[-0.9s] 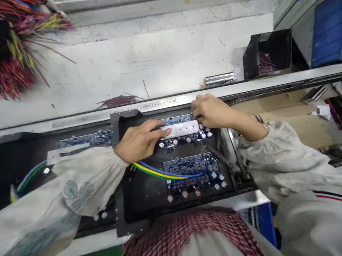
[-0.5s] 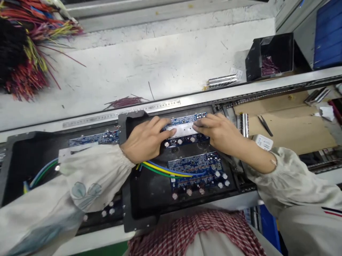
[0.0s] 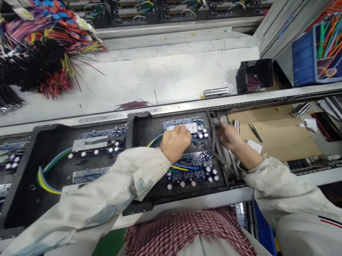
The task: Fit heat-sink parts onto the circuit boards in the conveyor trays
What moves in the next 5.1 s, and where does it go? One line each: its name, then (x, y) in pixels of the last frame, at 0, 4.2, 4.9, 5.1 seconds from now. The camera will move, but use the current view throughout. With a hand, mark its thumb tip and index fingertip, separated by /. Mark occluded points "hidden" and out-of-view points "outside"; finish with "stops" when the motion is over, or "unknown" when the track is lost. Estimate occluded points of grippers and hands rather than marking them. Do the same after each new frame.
blue, yellow and green wire bundle: (172, 167) hidden (166, 177) (161, 177)

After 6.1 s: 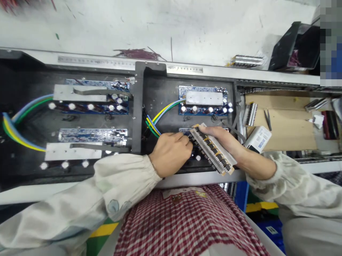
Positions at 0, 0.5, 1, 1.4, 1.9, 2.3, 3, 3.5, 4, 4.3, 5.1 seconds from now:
aluminium heat sink with transistors: (213, 149) (234, 138) (202, 146) (197, 144) (196, 143) (206, 143) (207, 144) (207, 143) (206, 144) (206, 143) (202, 144)
blue, yellow and green wire bundle: (159, 134) (160, 134) (154, 132) (155, 132) (154, 128) (158, 129) (159, 132) (158, 133) (155, 135) stops
left hand: (185, 147)/(184, 150) (180, 144)/(180, 147) (175, 147)/(177, 149) (173, 147)/(179, 150) (175, 139)/(178, 147) (183, 146)/(193, 140) (176, 145)/(192, 136) (178, 146)/(193, 137) (178, 146)/(194, 137) (177, 145)/(193, 137) (180, 144)/(193, 138)
right hand: (196, 128)/(197, 138) (227, 122)/(212, 132) (206, 149)/(198, 138) (203, 146)/(194, 141) (201, 147)/(193, 141) (221, 146)/(210, 129) (228, 150)/(219, 137) (229, 134)/(225, 135) (237, 151)/(228, 149) (224, 159)/(226, 153) (217, 150)/(207, 136)

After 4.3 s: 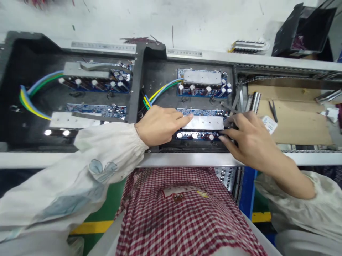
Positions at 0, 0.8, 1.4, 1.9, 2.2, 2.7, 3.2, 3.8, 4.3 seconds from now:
blue, yellow and green wire bundle: (150, 107) (150, 107) (149, 105) (159, 113) stops
left hand: (173, 123)/(190, 118) (176, 123)/(189, 119) (175, 124)/(189, 121) (193, 131)/(196, 125) (196, 133)/(199, 128) (196, 134)/(200, 128) (195, 131)/(201, 128) (196, 129)/(201, 127) (186, 135)/(197, 132)
right hand: (221, 138)/(225, 135) (214, 128)/(203, 114) (214, 128)/(203, 115) (213, 128)/(202, 113) (228, 137)/(225, 128) (214, 147)/(222, 132) (213, 142)/(222, 133) (213, 142)/(221, 133) (214, 142)/(224, 135)

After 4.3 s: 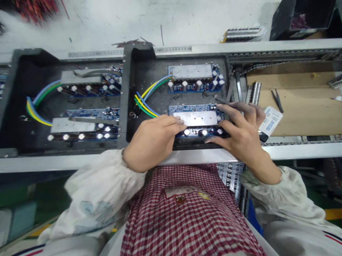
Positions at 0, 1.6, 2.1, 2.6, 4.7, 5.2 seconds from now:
left hand: (176, 131)/(188, 128) (183, 131)/(193, 125) (189, 125)/(196, 120) (200, 120)/(200, 117) (201, 127)/(198, 116) (200, 127)/(198, 117)
right hand: (207, 137)/(218, 129) (222, 106)/(215, 105) (224, 124)/(207, 118) (230, 98)/(216, 110) unknown

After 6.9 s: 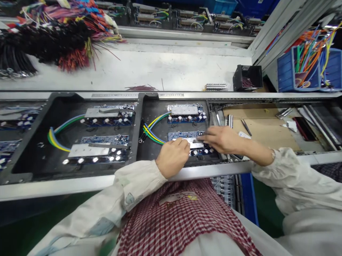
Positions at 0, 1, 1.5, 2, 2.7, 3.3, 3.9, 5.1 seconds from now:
short purple jumper wires: hidden hidden (141, 84) (138, 66) (178, 94) (176, 105) stops
left hand: (181, 152)/(187, 149) (168, 110)/(174, 111) (140, 85)/(141, 84) (140, 74)/(141, 74) (172, 90)/(174, 96) (173, 106)/(175, 104) (173, 106)/(175, 104) (171, 106)/(176, 100)
right hand: (208, 141)/(201, 136) (194, 108)/(197, 110) (212, 121)/(210, 124) unknown

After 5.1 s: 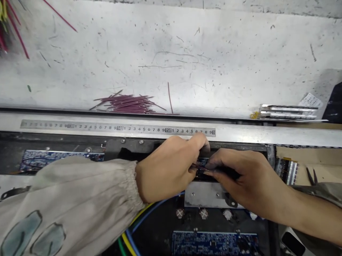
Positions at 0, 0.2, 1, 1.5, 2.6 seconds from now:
short purple jumper wires: (200, 168) (201, 169) outside (204, 248) (206, 247)
right hand: (213, 169)/(207, 173) (213, 169)/(208, 173) outside (212, 249)/(210, 238) (215, 252)/(215, 248)

